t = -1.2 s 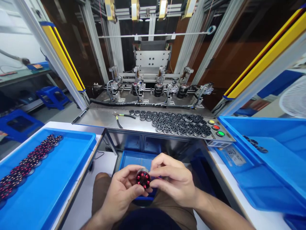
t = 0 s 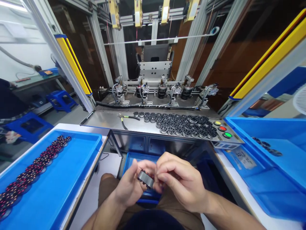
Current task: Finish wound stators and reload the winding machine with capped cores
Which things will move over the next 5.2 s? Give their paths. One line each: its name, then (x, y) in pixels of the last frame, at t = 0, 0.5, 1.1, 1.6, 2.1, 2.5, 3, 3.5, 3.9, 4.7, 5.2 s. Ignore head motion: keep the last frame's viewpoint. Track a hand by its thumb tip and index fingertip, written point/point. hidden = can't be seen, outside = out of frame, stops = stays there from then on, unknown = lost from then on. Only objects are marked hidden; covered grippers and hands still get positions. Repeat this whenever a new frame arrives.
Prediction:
wound stator with red coils: (146, 180) (148, 167) (147, 168) (147, 164) (144, 162) (152, 168) (148, 170) (147, 173) (146, 175) (113, 173) (102, 171)
left hand: (136, 160)/(153, 172) (147, 184)/(137, 162) (150, 179)/(142, 159) (147, 172)/(142, 160) (143, 171)/(139, 160) (143, 177)/(136, 152) (150, 177)/(148, 159) (150, 181)/(148, 164) (144, 178)/(146, 162) (116, 179)/(109, 164) (106, 175)/(100, 162)
right hand: (160, 172)/(158, 180) (162, 158)/(161, 170) (159, 159)/(158, 168) (160, 157)/(160, 166) (158, 160)/(144, 170) (150, 176)/(153, 162) (152, 183)/(154, 174) (158, 167)/(164, 179) (153, 180)/(155, 183) (121, 122)/(123, 115) (125, 125)/(126, 120)

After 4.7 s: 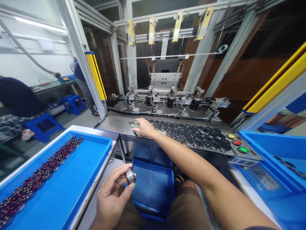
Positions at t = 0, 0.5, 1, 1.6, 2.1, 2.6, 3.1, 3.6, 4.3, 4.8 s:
wound stator with red coils: (130, 176) (119, 173) (122, 174) (144, 173) (145, 175) (143, 177) (144, 180) (144, 180) (145, 180) (145, 183)
green and black wire cutters: (135, 124) (135, 127) (149, 149) (162, 194) (164, 195) (161, 197) (161, 196) (161, 184) (170, 204) (166, 201)
left hand: (131, 183)/(127, 167) (122, 177)/(118, 164) (125, 178)/(121, 165) (145, 178)/(143, 163) (143, 178)/(143, 170) (142, 180)/(143, 174) (144, 184)/(145, 178) (145, 187)/(146, 180) (141, 185)/(147, 176) (140, 188)/(141, 191)
right hand: (134, 128)/(136, 122) (136, 131)/(137, 127) (150, 156)/(145, 151) (162, 208)/(152, 180) (166, 207)/(155, 179) (163, 207)/(152, 178) (165, 207)/(154, 179) (166, 197)/(154, 172) outside/(166, 192) (173, 228)/(159, 191)

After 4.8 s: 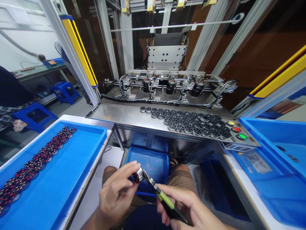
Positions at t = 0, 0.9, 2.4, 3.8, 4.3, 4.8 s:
wound stator with red coils: (139, 175) (137, 174) (72, 201) hidden hidden hidden
green and black wire cutters: (162, 195) (164, 180) (131, 116) hidden hidden hidden
left hand: (134, 179)/(134, 185) (134, 177)/(137, 174) (77, 205)/(75, 178) unknown
right hand: (167, 218)/(154, 182) (165, 196)/(155, 169) (131, 125)/(130, 114) (226, 141)/(220, 138) outside outside

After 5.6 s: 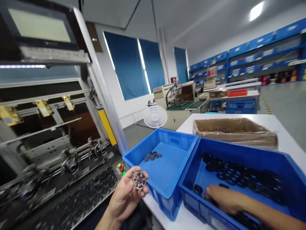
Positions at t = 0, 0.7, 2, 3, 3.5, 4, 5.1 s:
bare steel stator core: (139, 180) outside outside outside outside outside outside
left hand: (133, 180)/(139, 169) outside/(122, 215) outside/(159, 224) outside/(159, 225) outside/(159, 228) outside (125, 228)/(137, 217)
right hand: (224, 208)/(219, 213) (195, 185)/(195, 194) outside/(158, 227) outside outside outside unknown

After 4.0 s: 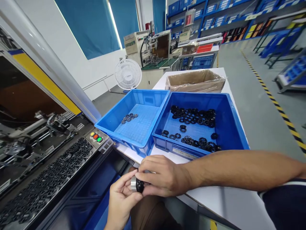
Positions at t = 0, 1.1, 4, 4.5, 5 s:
bare steel stator core: (134, 185) (108, 189) hidden hidden hidden
left hand: (143, 196)/(137, 172) (97, 189)/(111, 173) (59, 144)/(58, 134) (135, 117)/(135, 114) (144, 115)/(143, 113)

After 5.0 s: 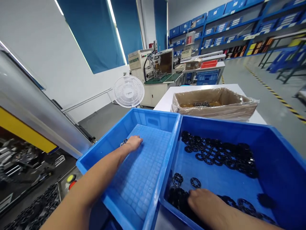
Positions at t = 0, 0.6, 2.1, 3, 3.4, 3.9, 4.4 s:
right hand: (197, 198)/(192, 206) (189, 179)/(185, 189) unknown

